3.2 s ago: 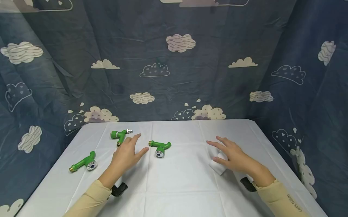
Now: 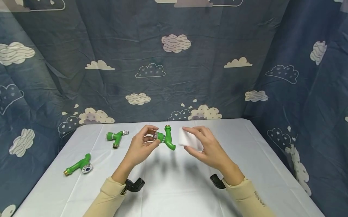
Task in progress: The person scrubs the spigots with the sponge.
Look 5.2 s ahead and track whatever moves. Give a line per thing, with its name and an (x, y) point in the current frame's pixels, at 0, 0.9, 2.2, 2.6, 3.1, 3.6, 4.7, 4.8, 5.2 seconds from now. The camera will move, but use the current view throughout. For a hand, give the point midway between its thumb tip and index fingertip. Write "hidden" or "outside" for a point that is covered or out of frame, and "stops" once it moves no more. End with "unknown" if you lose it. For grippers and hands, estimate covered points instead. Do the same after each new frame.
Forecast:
green spigot with plain spout: (166, 138) (168, 147) (173, 146) (177, 143) (159, 131) (169, 138) (162, 136) (162, 134) (168, 138)
white sponge: (186, 137) (194, 131) (185, 142) (190, 141) (188, 131) (185, 132) (191, 130) (193, 127) (179, 137)
left hand: (165, 135) (166, 138) (165, 142) (167, 145) (163, 140) (170, 143) (164, 143) (164, 141) (171, 143)
right hand: (189, 138) (196, 130) (190, 130) (192, 129) (194, 131) (188, 134) (194, 130) (196, 128) (183, 138)

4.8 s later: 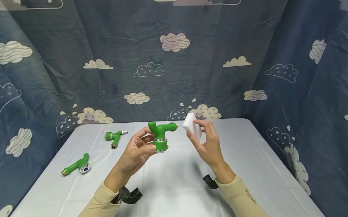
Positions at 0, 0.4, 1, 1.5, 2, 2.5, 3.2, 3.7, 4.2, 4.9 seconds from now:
green spigot with plain spout: (160, 133) (166, 137) (166, 139) (164, 150) (157, 144) (160, 153) (161, 145) (163, 152) (161, 134) (156, 133)
white sponge: (192, 126) (178, 136) (193, 127) (177, 139) (184, 132) (174, 141) (172, 144) (177, 138) (177, 137) (187, 132)
left hand: (162, 140) (170, 142) (167, 141) (163, 141) (157, 135) (161, 140) (160, 137) (159, 141) (158, 135) (153, 130)
right hand: (195, 128) (181, 137) (196, 127) (180, 141) (188, 135) (177, 142) (178, 144) (181, 141) (183, 139) (191, 131)

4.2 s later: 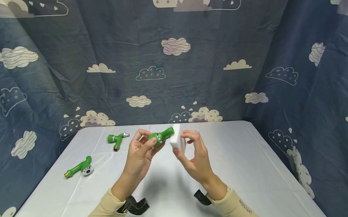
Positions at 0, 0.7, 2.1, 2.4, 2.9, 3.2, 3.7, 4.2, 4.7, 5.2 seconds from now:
green spigot with plain spout: (162, 136) (158, 135) (164, 136) (150, 130) (161, 138) (162, 139) (158, 139) (155, 140) (154, 137) (156, 136)
white sponge: (178, 139) (188, 134) (184, 134) (185, 134) (176, 141) (176, 140) (183, 141) (176, 149) (175, 141) (189, 131)
left hand: (159, 137) (154, 132) (162, 141) (155, 136) (169, 142) (169, 146) (166, 146) (166, 142) stops
right hand: (184, 140) (192, 133) (188, 136) (189, 134) (179, 144) (181, 142) (187, 137) (181, 140) (180, 143) (194, 133)

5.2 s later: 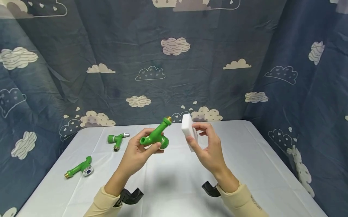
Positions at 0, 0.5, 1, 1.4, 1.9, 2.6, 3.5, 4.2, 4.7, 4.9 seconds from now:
green spigot with plain spout: (156, 136) (167, 145) (164, 148) (168, 150) (165, 155) (170, 146) (164, 141) (152, 135) (159, 140) (153, 139)
white sponge: (189, 131) (193, 128) (176, 144) (185, 135) (175, 143) (180, 151) (176, 139) (179, 142) (175, 140) (178, 142)
left hand: (167, 139) (170, 146) (168, 147) (168, 147) (165, 151) (166, 144) (170, 147) (163, 139) (168, 147) (165, 143)
right hand: (194, 132) (197, 130) (180, 146) (188, 138) (180, 145) (181, 136) (179, 142) (185, 137) (180, 143) (182, 139)

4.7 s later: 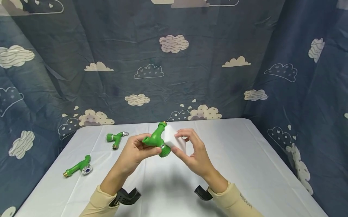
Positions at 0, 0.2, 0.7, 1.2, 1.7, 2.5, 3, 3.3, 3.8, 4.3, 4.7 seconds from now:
green spigot with plain spout: (157, 139) (152, 138) (147, 134) (156, 130) (159, 136) (156, 136) stops
green spigot with chrome nozzle: (117, 138) (117, 138) (117, 138) (117, 138) (117, 138) (117, 138) (115, 137) (116, 133) (141, 131) (156, 141) (158, 142)
white sponge: (173, 139) (177, 141) (182, 138) (193, 132) (193, 133) (193, 133) (193, 134) (193, 133) (178, 139) (174, 142) (179, 139)
left hand: (167, 146) (164, 142) (161, 136) (163, 136) (164, 140) (118, 130) (116, 134) (120, 127) (146, 124) (160, 133) (162, 134)
right hand: (179, 142) (181, 137) (189, 128) (199, 127) (198, 130) (198, 129) (198, 130) (197, 130) (180, 140) (175, 145) (180, 141)

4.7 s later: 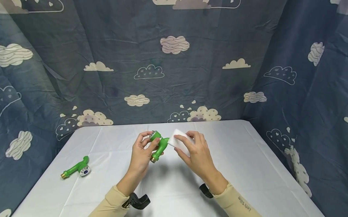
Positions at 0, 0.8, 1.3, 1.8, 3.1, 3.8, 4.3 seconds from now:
green spigot with chrome nozzle: (160, 144) (165, 140) (168, 145) (167, 140) (172, 153) (165, 148) (166, 144)
white sponge: (179, 140) (177, 142) (180, 138) (195, 130) (180, 139) stops
left hand: (162, 135) (169, 145) (171, 149) (166, 146) (174, 153) (170, 150) (168, 148)
right hand: (180, 143) (179, 145) (182, 139) (196, 130) (182, 140) (181, 143) (184, 142)

